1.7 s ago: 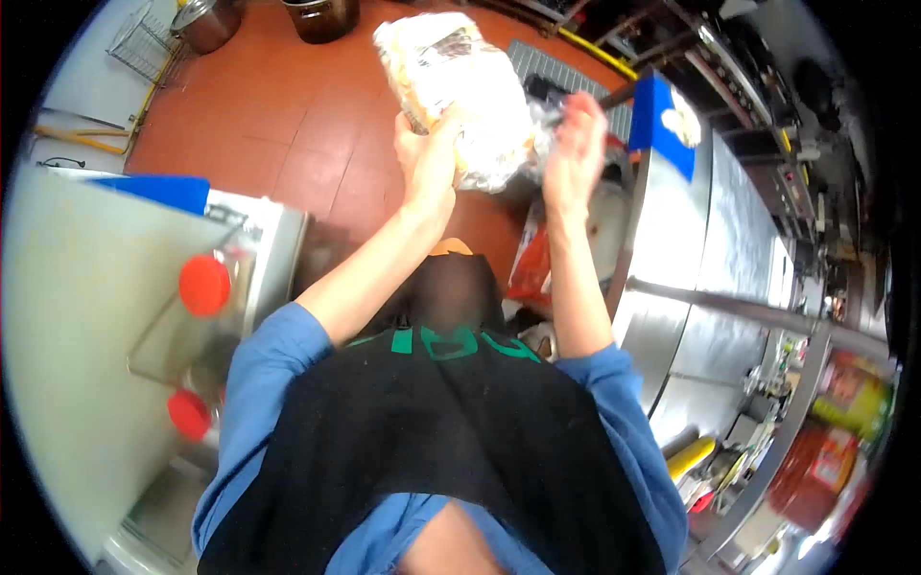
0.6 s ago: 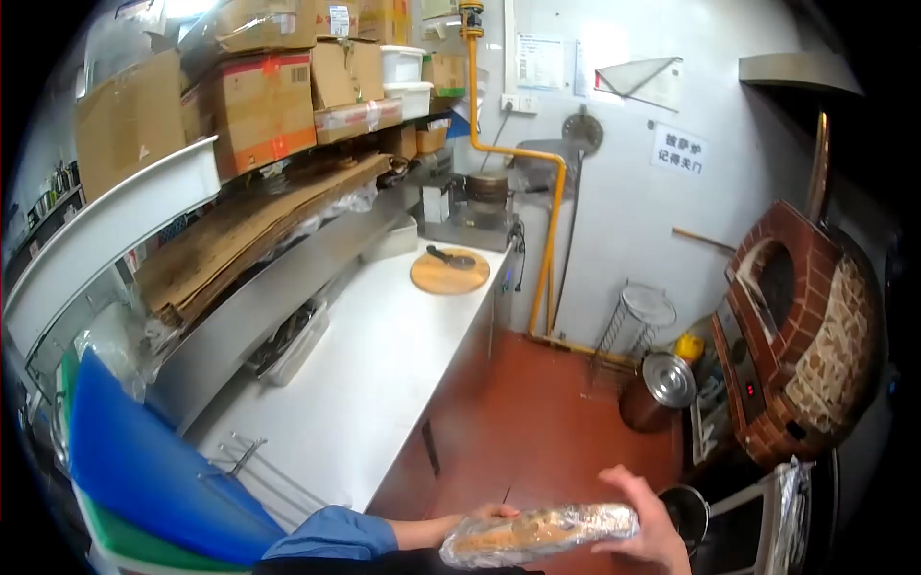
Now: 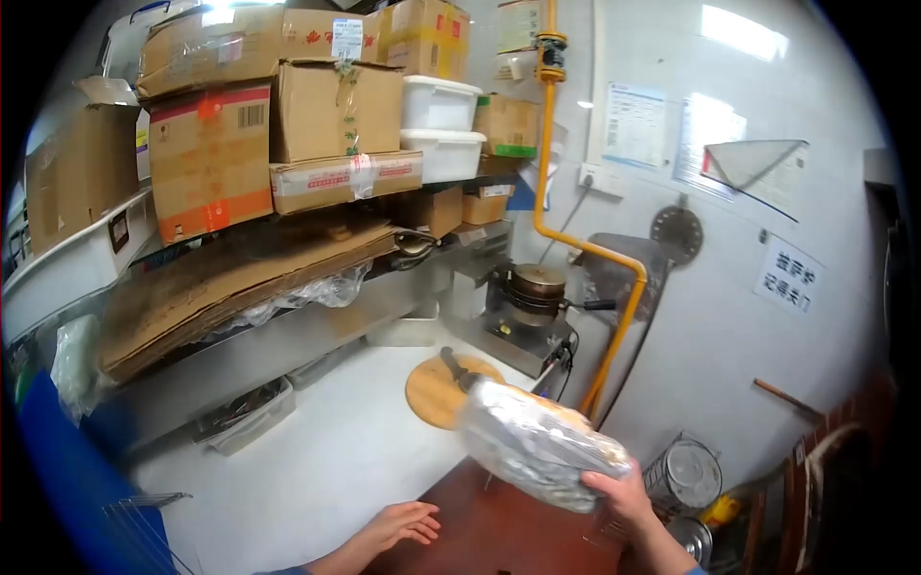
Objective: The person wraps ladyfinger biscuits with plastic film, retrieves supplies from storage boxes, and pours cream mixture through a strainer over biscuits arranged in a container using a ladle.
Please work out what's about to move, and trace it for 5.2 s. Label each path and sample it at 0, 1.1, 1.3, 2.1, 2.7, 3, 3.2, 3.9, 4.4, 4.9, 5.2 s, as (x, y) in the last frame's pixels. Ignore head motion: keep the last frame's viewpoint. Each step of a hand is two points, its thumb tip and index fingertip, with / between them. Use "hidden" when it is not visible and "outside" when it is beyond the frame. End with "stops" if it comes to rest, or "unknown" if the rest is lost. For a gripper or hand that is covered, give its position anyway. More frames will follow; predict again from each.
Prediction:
plastic-wrapped pack of ladyfinger biscuits: (541, 444) (514, 118) (516, 91) (432, 275) (396, 342) (399, 333) (395, 335) (394, 345) (400, 348) (450, 224) (498, 243)
cardboard box with yellow tape: (424, 39) (424, 39) (424, 39) (424, 39) (428, 38) (423, 34) (421, 32) (425, 33) (450, 52) (511, 81) (482, 168)
left hand: (426, 513)/(436, 512) (402, 426)/(383, 425) (404, 458)/(381, 457) (412, 326)/(367, 321) (395, 384)/(370, 377) (379, 362)/(366, 362) (373, 361)/(368, 367) (369, 372)/(367, 377) (363, 372)/(370, 376) (396, 236)/(402, 230) (462, 245)/(446, 219)
right hand: (581, 483)/(580, 454) (539, 152)/(545, 141) (535, 118)/(544, 107) (465, 242)/(443, 226) (418, 63)/(425, 61) (420, 55)/(429, 51) (417, 56)/(429, 49) (428, 52)/(438, 49) (466, 49)/(472, 50) (560, 100)/(553, 96) (526, 231)/(511, 232)

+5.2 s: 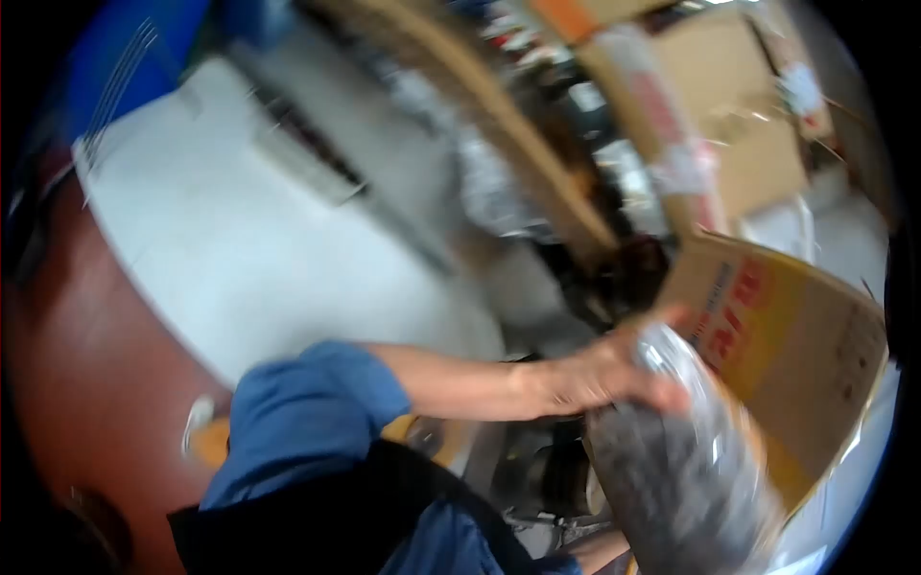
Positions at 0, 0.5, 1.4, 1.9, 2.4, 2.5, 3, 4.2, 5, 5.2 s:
plastic-wrapped pack of ladyfinger biscuits: (688, 467) (190, 404) (349, 203) (344, 287) (217, 238) (237, 255) (240, 214) hidden hidden hidden
cardboard box with yellow tape: (770, 359) (376, 327) (249, 314) (268, 342) (188, 274) (175, 260) (146, 225) (253, 251) (586, 509) outside
left hand: (679, 399)/(693, 336) (162, 259)/(245, 260) (233, 94)/(267, 119) (249, 299)/(248, 266) (88, 209)/(82, 211) (78, 203)/(76, 208) (73, 205)/(70, 205) (155, 311)/(166, 322) (216, 553)/(274, 486) unknown
right hand: (664, 454)/(654, 430) (370, 453)/(359, 435) (362, 349)/(389, 308) (416, 305)/(423, 257) (291, 254)/(283, 232) (288, 272)/(284, 250) (294, 251)/(299, 243) (275, 310)/(310, 268) outside/(491, 559) outside

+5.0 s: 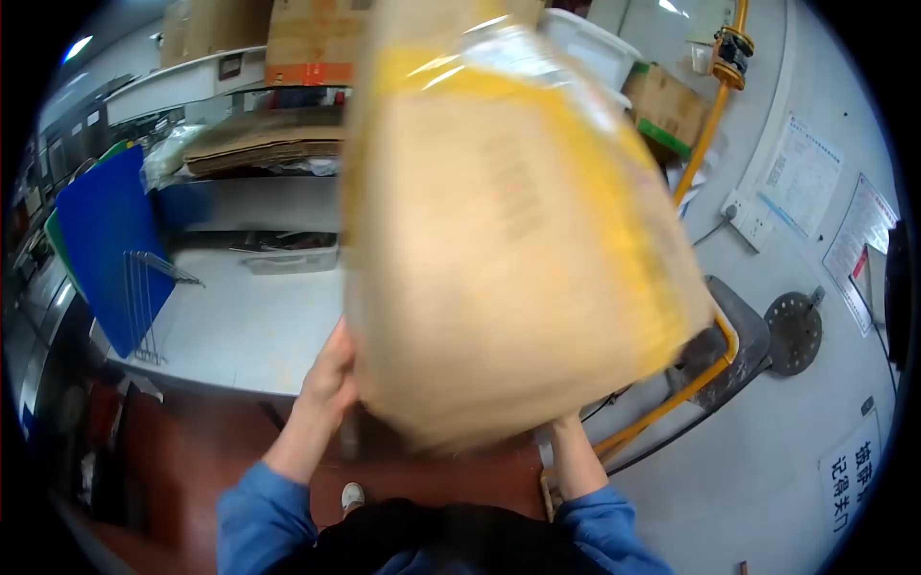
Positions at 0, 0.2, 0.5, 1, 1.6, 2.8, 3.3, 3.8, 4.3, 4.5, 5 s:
cardboard box with yellow tape: (511, 230) (673, 219) (743, 148) (673, 30) (614, 5) hidden hidden hidden hidden hidden hidden
left hand: (347, 340)/(368, 314) (504, 265)/(502, 197) (660, 112)/(625, 75) (628, 3)/outside (572, 83)/(562, 74) (188, 542)/(187, 537) (68, 441)/(70, 441) (55, 330)/(59, 329) (99, 249)/(102, 250) (114, 238)/(117, 240) (141, 190)/(143, 193)
right hand: (531, 365)/(541, 331) (696, 337)/(684, 302) (785, 245)/(789, 224) (713, 26)/(715, 29) (601, 16)/(605, 1) (200, 469)/(195, 459) (62, 424)/(62, 421) (114, 340)/(121, 340) (136, 271)/(141, 272) (166, 266)/(169, 270) (189, 223)/(191, 226)

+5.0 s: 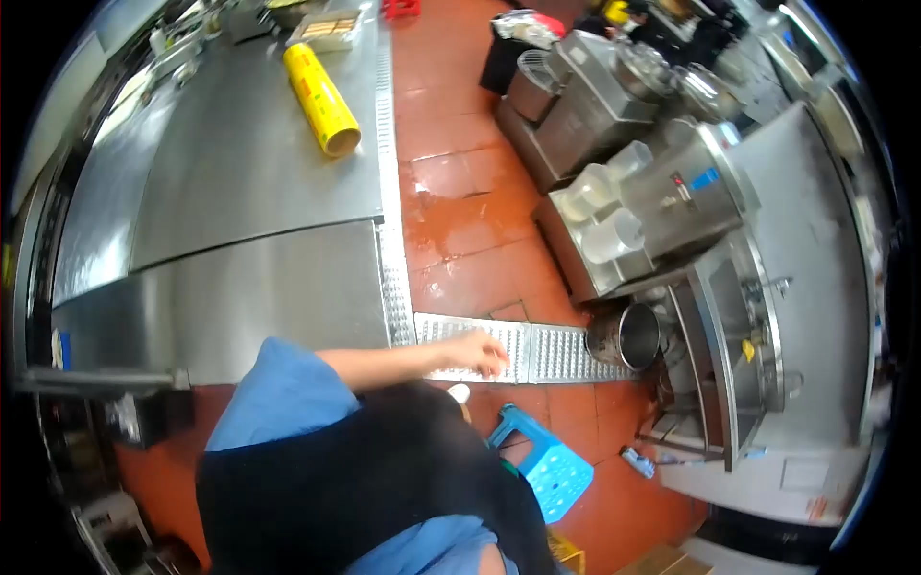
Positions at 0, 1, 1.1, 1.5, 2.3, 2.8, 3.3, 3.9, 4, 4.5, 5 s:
yellow roll of plastic film: (321, 98) (270, 119) (253, 125) (269, 91) stops
left hand: (500, 364)/(502, 364) (271, 153)/(273, 157) (271, 150)/(270, 153) (327, 108)/(332, 116) (335, 15)/(330, 22) outside outside outside outside outside outside
right hand: (499, 474)/(497, 476) (574, 171)/(576, 176) (554, 125)/(556, 129) (429, 15)/(428, 20) outside outside outside outside outside outside outside

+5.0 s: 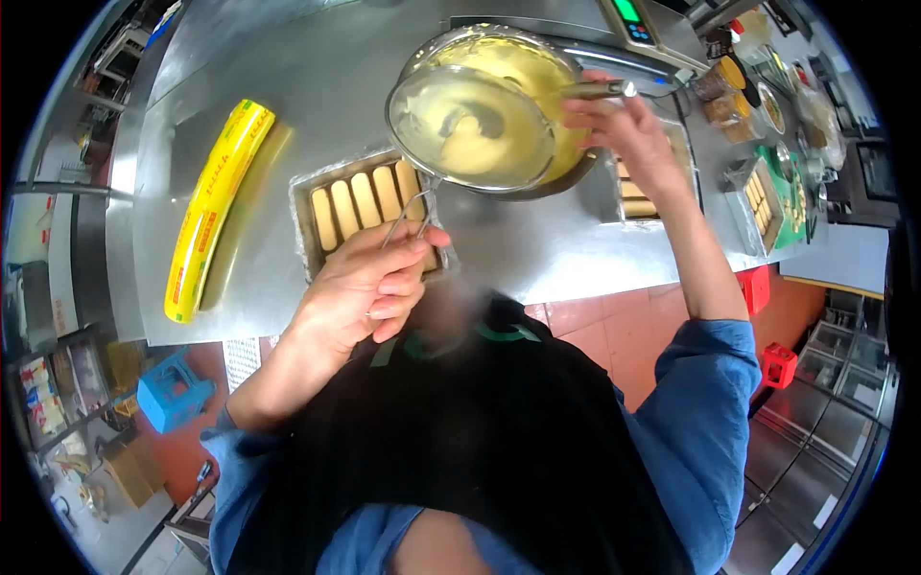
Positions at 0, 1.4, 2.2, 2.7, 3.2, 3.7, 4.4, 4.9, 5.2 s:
round metal strainer: (471, 128) (328, 238) (315, 197) (310, 187) (317, 197) (313, 199) (308, 202) stops
long-handled metal ladle: (554, 95) (556, 160) (556, 160) (528, 117) (548, 139) (557, 154) (485, 114) (521, 104) (556, 133)
left hand: (421, 242)/(441, 246) (312, 357)/(321, 371) (299, 321)/(307, 333) (284, 316)/(293, 329) (288, 326)/(298, 341) unknown
right hand: (602, 97)/(582, 86) (561, 213)/(567, 211) (427, 242)/(422, 258) (546, 108)/(545, 113) (583, 134)/(566, 132) (560, 204)/(555, 188) (509, 158)/(484, 150) (562, 157)/(548, 149) (592, 191)/(584, 189)

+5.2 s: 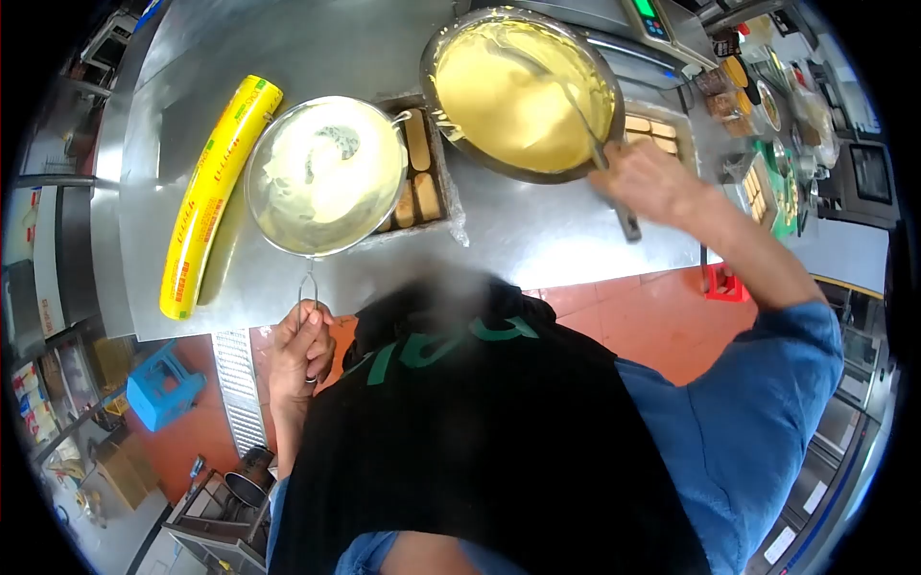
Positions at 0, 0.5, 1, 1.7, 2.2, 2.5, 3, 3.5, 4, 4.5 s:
long-handled metal ladle: (583, 122) (545, 96) (535, 97) (533, 94) (549, 149) (556, 141) (516, 135) (546, 129) (552, 171) (588, 176)
steel bowl of yellow cream: (521, 95) (521, 95) (521, 95) (499, 114) (510, 115) stops
left hand: (317, 311)/(329, 324) (303, 314)/(315, 329) (295, 304)/(305, 319) (296, 308)/(306, 322) (292, 306)/(302, 319) (290, 309)/(300, 323) (286, 308)/(295, 324) (285, 304)/(296, 318) (285, 299)/(294, 312) (287, 307)/(297, 321)
right hand: (622, 182)/(613, 179) (575, 153)/(550, 137) (559, 72)/(542, 78) (546, 127)/(538, 117) (555, 176)/(544, 168) (562, 189)/(545, 182) (544, 189)/(530, 182) (554, 161)/(543, 153) (555, 171)/(547, 166) (585, 223)/(581, 216)

